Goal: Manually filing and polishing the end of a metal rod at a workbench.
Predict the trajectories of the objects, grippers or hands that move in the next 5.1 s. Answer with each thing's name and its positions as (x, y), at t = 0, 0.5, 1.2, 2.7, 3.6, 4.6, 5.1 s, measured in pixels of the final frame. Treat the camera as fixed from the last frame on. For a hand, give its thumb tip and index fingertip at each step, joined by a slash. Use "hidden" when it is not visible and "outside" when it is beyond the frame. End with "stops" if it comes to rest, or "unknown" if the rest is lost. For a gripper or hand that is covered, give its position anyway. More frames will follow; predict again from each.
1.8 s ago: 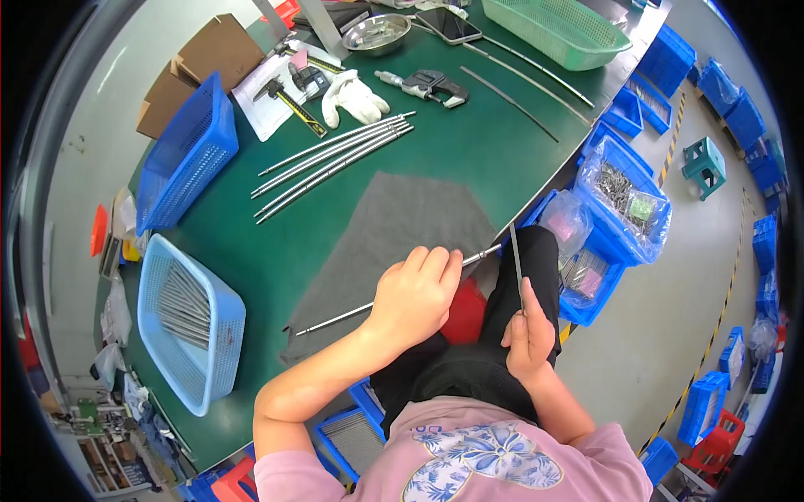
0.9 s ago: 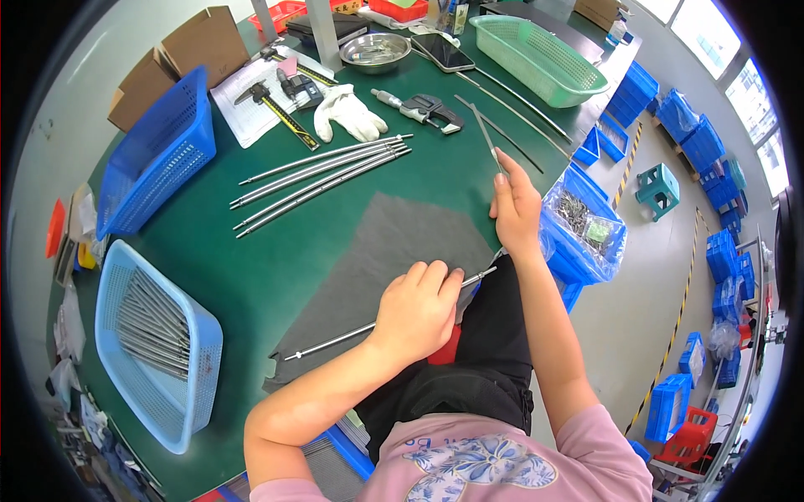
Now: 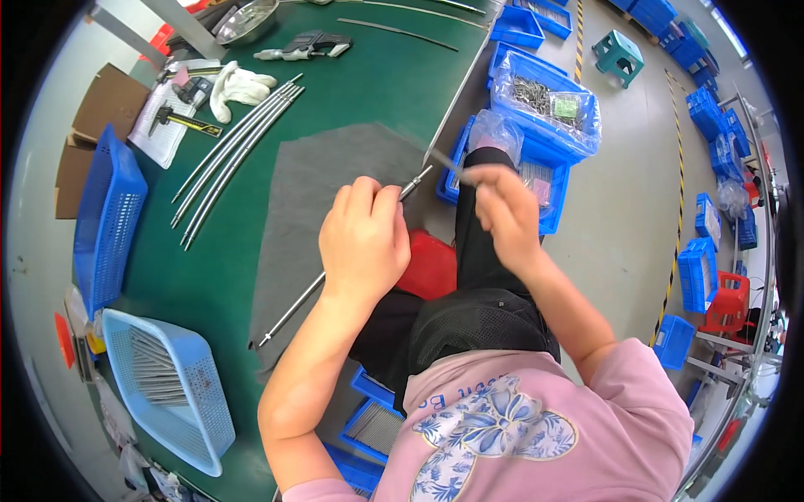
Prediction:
long steel rod with collar: (342, 256) (347, 259) (350, 258) (359, 255) stops
thin flat metal file: (442, 159) (423, 193) (423, 198) (430, 212) (424, 209) (422, 221) (404, 201)
left hand: (393, 205)/(396, 195) (399, 215)/(396, 200) (402, 208)/(401, 199) (406, 214)/(406, 209) (405, 210)/(404, 210) (400, 213)/(398, 212) (398, 213)/(397, 213)
right hand: (478, 190)/(462, 179) (457, 230)/(444, 210) (456, 237)/(442, 210) (467, 252)/(445, 222) (470, 255)/(440, 221) (440, 236)/(427, 227) (424, 227)/(412, 214)

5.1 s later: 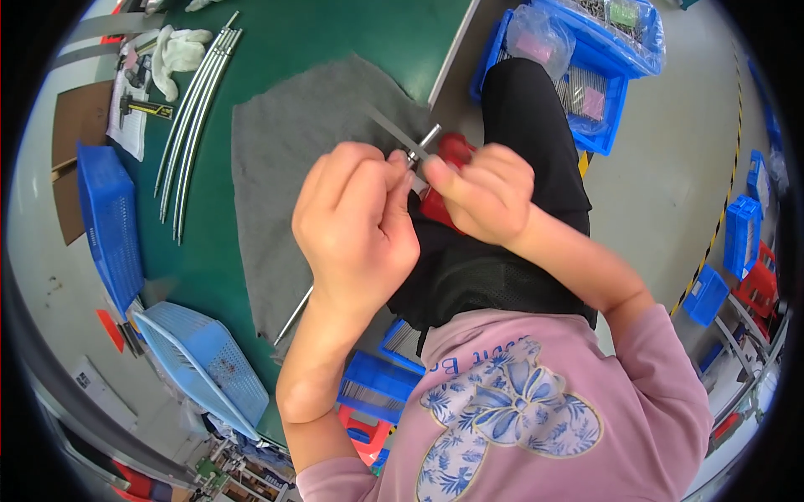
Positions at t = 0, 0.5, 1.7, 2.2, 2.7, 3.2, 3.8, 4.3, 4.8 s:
thin flat metal file: (411, 143) (401, 128) (394, 130) (435, 160) (441, 173) (420, 152) (385, 119) (446, 162) (418, 148)
right hand: (442, 171)/(420, 164) (473, 186)/(427, 157) (478, 191)/(420, 155) (501, 209)/(458, 178) (464, 194)/(442, 179) (458, 183)/(433, 174) (474, 185)/(423, 155) (511, 207)/(458, 177) (499, 210)/(458, 180)

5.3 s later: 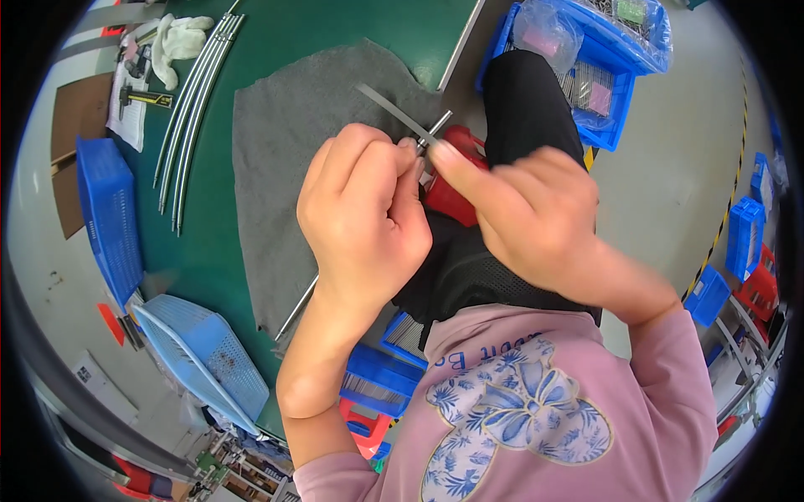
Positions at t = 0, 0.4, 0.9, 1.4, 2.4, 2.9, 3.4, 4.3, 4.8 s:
long steel rod with collar: (354, 228) (352, 226) (353, 226) (349, 224) (351, 223) (355, 231) (364, 232) (367, 238) (367, 238)
thin flat metal file: (410, 123) (423, 140) (397, 124) (475, 182) (490, 187) (494, 178) (501, 158) (548, 132) (472, 78)
left hand: (407, 163)/(403, 165) (406, 164)/(400, 170) (402, 162)/(395, 168) (400, 163)/(393, 166) (403, 165)/(391, 163) (403, 175)/(397, 173) (419, 182)/(410, 177) (426, 180)/(411, 187) (425, 186)/(415, 183)
right hand: (484, 191)/(445, 159) (475, 188)/(445, 169) (454, 175)/(429, 158) (512, 203)/(492, 197) (528, 215)/(507, 201) (527, 212)/(508, 192) (524, 197)/(512, 174) (535, 187)/(539, 152) (475, 138)/(474, 75)

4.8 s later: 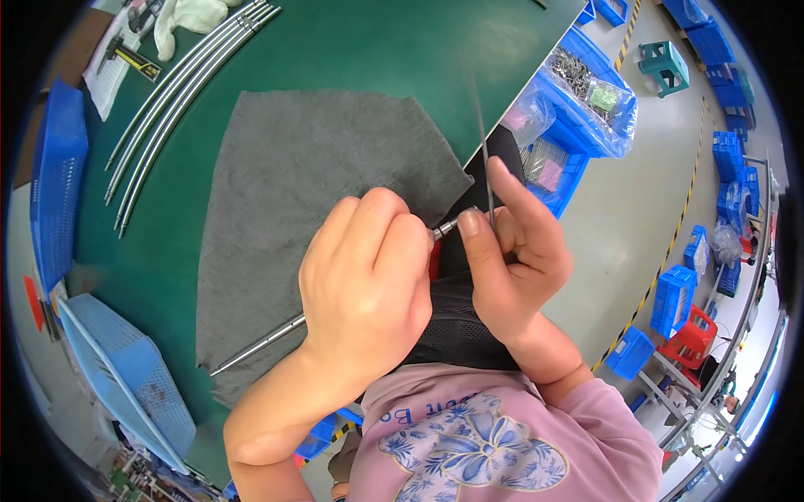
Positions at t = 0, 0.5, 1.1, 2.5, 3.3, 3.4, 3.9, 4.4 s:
long steel rod with collar: (347, 292) (346, 285) (344, 282) (341, 280) (329, 279) (327, 281) (328, 284) (335, 288)
thin flat metal file: (485, 157) (483, 138) (467, 136) (459, 137) (429, 202) (419, 205) (417, 193) (432, 204)
left hand: (411, 248)/(410, 247) (418, 239)/(409, 244) (405, 236)/(400, 235) (397, 236)/(395, 231) (392, 222)/(393, 209) (394, 223)/(393, 216) (400, 219)/(400, 223) (403, 223)/(404, 232)
right hand: (468, 212)/(491, 156) (465, 207)/(492, 146) (453, 201)/(477, 145) (444, 200)/(469, 141) (462, 249)/(455, 228) (459, 257)/(445, 236) (473, 254)/(443, 225) (489, 268)/(455, 238)

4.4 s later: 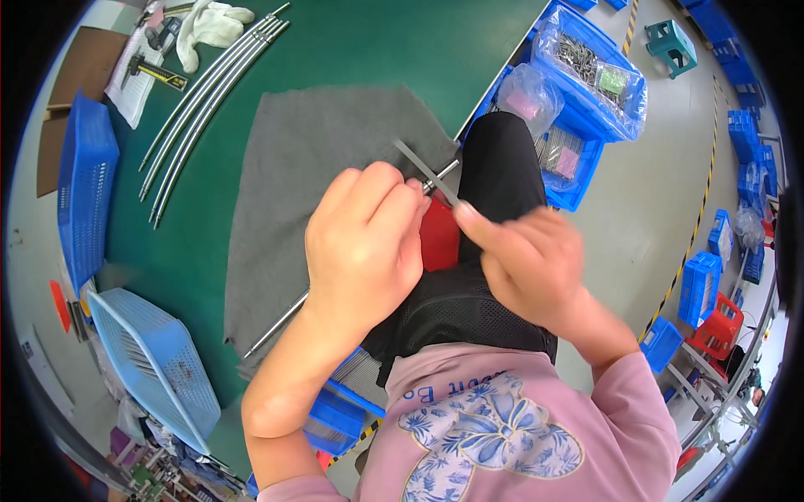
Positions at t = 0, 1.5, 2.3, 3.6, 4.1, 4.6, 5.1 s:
long steel rod with collar: (349, 259) (374, 248) (348, 258) (341, 253) stops
thin flat metal file: (436, 181) (502, 170) (455, 190) (413, 175) (417, 179) (426, 185) (391, 149)
left hand: (410, 199)/(409, 204) (465, 197)/(460, 189) (421, 198)/(417, 199) (404, 199)/(398, 200) stops
right hand: (496, 241)/(457, 208) (518, 201)/(499, 184) (471, 221)/(457, 209) (423, 203)/(413, 192) (452, 211)/(435, 196) (477, 235)/(450, 207) (455, 207)/(420, 177)

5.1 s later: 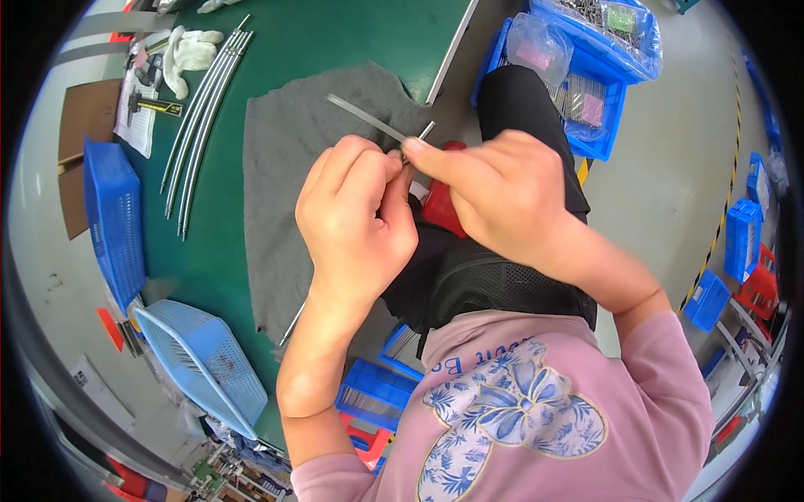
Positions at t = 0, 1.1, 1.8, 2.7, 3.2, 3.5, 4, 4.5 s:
thin flat metal file: (381, 125) (433, 167) (377, 132) (416, 156) (420, 166) (424, 168) (358, 134) (391, 156)
left hand: (400, 171)/(394, 173) (397, 174)/(391, 177) (392, 170)/(385, 176) (396, 174)/(389, 176) (393, 176)/(385, 181) (391, 173)/(384, 179) (383, 174)/(376, 181) (386, 172)/(378, 181)
right hand: (461, 172)/(412, 148) (466, 180)/(446, 171) (443, 169)/(411, 151) (465, 188)/(442, 170) (455, 185)/(436, 170) (458, 190)/(438, 173) (427, 176)/(395, 163) (429, 179)/(414, 170)

